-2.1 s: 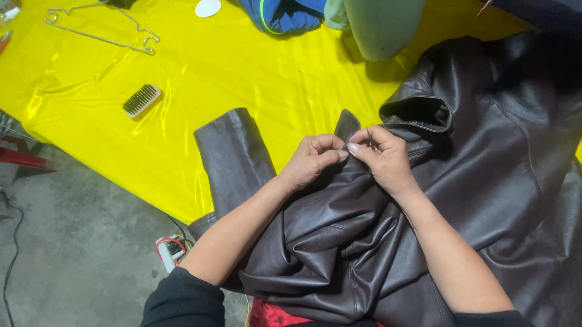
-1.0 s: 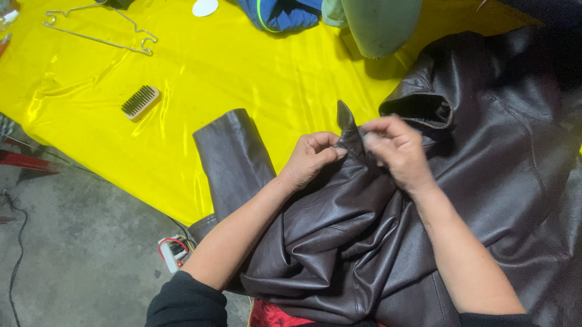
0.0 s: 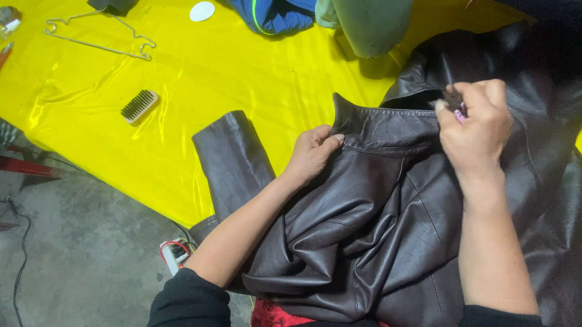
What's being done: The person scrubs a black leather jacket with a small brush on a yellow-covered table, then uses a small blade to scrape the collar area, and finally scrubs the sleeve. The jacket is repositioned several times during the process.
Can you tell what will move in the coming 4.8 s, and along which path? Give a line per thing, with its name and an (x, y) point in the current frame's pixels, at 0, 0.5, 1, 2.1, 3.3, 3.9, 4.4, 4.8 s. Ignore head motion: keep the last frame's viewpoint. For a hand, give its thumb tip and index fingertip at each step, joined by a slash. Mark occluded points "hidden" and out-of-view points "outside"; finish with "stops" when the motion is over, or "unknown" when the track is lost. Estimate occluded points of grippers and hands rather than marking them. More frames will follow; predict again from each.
dark leather jacket: (409, 195) (410, 195) (412, 193) (415, 193) (397, 178) (397, 173) (395, 174) (387, 190)
pink thread snips: (457, 107) (409, 114) (408, 112) hidden hidden (351, 219) (400, 225) (385, 206)
left hand: (341, 136)/(340, 148) (352, 143)/(346, 146) (359, 115)/(355, 119) (357, 121)/(359, 126) (313, 166)/(307, 122) (254, 169)/(232, 156) (280, 185)/(264, 143) (317, 186)/(306, 149)
right hand: (435, 109)/(441, 94) (395, 114)/(391, 107) (394, 112)/(388, 99) (386, 126)/(386, 102) (398, 129)/(401, 111) (360, 220)/(338, 196) (404, 235)/(396, 228) (349, 132)/(343, 114)

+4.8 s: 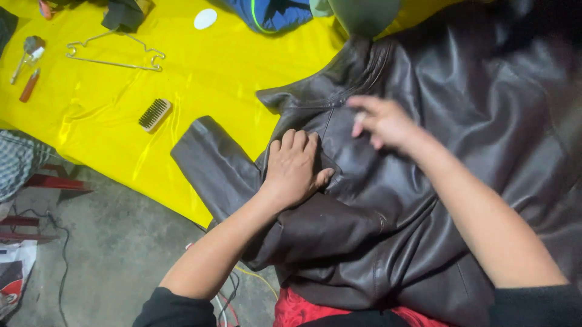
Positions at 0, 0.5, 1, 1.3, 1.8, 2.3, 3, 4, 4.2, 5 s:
dark leather jacket: (400, 173) (409, 154) (409, 146) (418, 154) (417, 136) (417, 138) (418, 140) (418, 148) stops
pink thread snips: (399, 189) (378, 168) (358, 148) (357, 158) (384, 151) (353, 144) (345, 152) (360, 166) (360, 162) (371, 157)
left hand: (329, 174)/(315, 138) (311, 145)/(302, 140) (324, 160)/(305, 150) (324, 152)/(319, 148) (333, 146)/(335, 149) (342, 157)/(345, 152) (341, 158)/(343, 152) (336, 138)/(336, 145) (336, 138)/(337, 145) (329, 144)/(336, 141)
right hand: (357, 117)/(350, 99) (342, 178)/(334, 160) (343, 163)/(340, 144) (344, 163)/(346, 156) (365, 165)/(363, 152) (355, 151)/(347, 138) (351, 154)/(348, 148) (338, 165)/(347, 156) (338, 169)/(346, 155) (336, 172)/(333, 158)

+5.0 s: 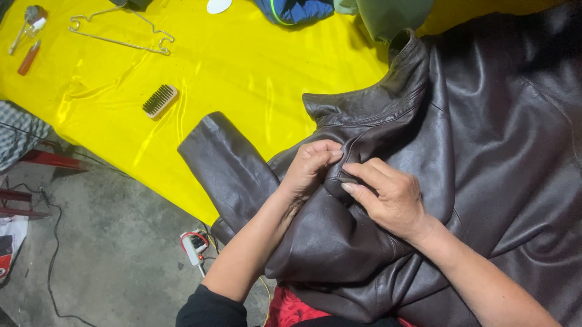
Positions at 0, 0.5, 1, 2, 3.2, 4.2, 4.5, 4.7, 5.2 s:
dark leather jacket: (432, 168) (436, 170) (445, 175) (456, 173) (450, 175) (460, 183) (468, 181) (464, 180) (424, 210)
pink thread snips: (382, 169) (389, 167) (389, 171) (413, 152) (380, 150) (418, 136) (429, 132) (421, 138) (427, 148)
left hand: (340, 152)/(347, 149) (342, 157)/(347, 153) (364, 147)/(360, 152) (373, 153)/(373, 156) (363, 146)/(369, 144) (370, 153)/(372, 152) (386, 139)/(368, 147) (383, 144)/(375, 151) (373, 145)/(373, 148)
right hand: (346, 183)/(344, 169) (358, 172)/(371, 147) (363, 172)/(366, 167) (385, 157)/(393, 153) (377, 156)/(380, 139) (390, 135)/(422, 120) (395, 139)/(412, 132) (389, 144)/(406, 141) (391, 148)/(423, 115)

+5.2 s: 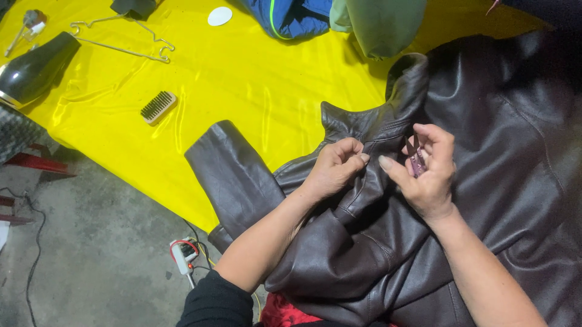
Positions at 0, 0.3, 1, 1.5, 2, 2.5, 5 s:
dark leather jacket: (414, 218) (415, 214) (414, 214) (402, 185) (416, 193) (380, 185) (436, 122)
pink thread snips: (416, 158) (381, 154) (380, 159) (479, 160) (555, 164) hidden hidden
left hand: (366, 155)/(366, 158) (363, 155)/(364, 157) (357, 149)/(358, 148) (260, 95)/(259, 95) (334, 205)/(364, 177) (252, 103)/(273, 102) (204, 207)/(178, 201)
right hand: (383, 158)/(413, 128) (376, 162)/(372, 137) (377, 160)/(375, 142) (455, 165)/(468, 139) (515, 152)/(539, 134) (462, 166)/(468, 139) outside

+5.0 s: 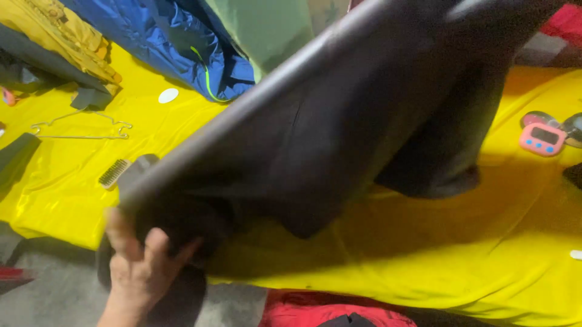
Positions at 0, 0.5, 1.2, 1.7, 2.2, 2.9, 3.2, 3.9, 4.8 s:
dark leather jacket: (336, 127) (334, 149) (308, 80) (320, 136) (316, 151) (312, 152) (312, 155) (317, 148) (302, 158)
pink thread snips: hidden hidden hidden hidden (415, 106) hidden hidden (521, 171) (521, 171)
left hand: (178, 239)/(153, 235) (197, 245)/(187, 214) (103, 30)/(89, 24) (146, 141)/(155, 113) (251, 185)/(244, 164) (265, 207)/(280, 180) (262, 211)/(276, 183) (310, 172)/(307, 149) (290, 166)/(273, 132)
right hand: (479, 45)/(488, 49) (483, 88)/(492, 93) unknown

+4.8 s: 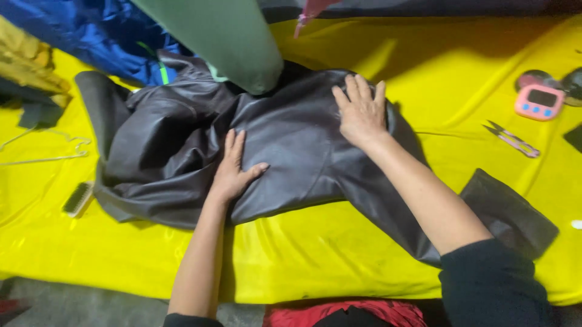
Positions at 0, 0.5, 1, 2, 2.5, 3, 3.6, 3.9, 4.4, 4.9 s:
small grey scrubbing brush: hidden hidden hidden (302, 175) (338, 122) (341, 91) (258, 138) (312, 83) (290, 110) (271, 159)
right hand: (337, 115)/(332, 95) (558, 72)/(562, 48) unknown

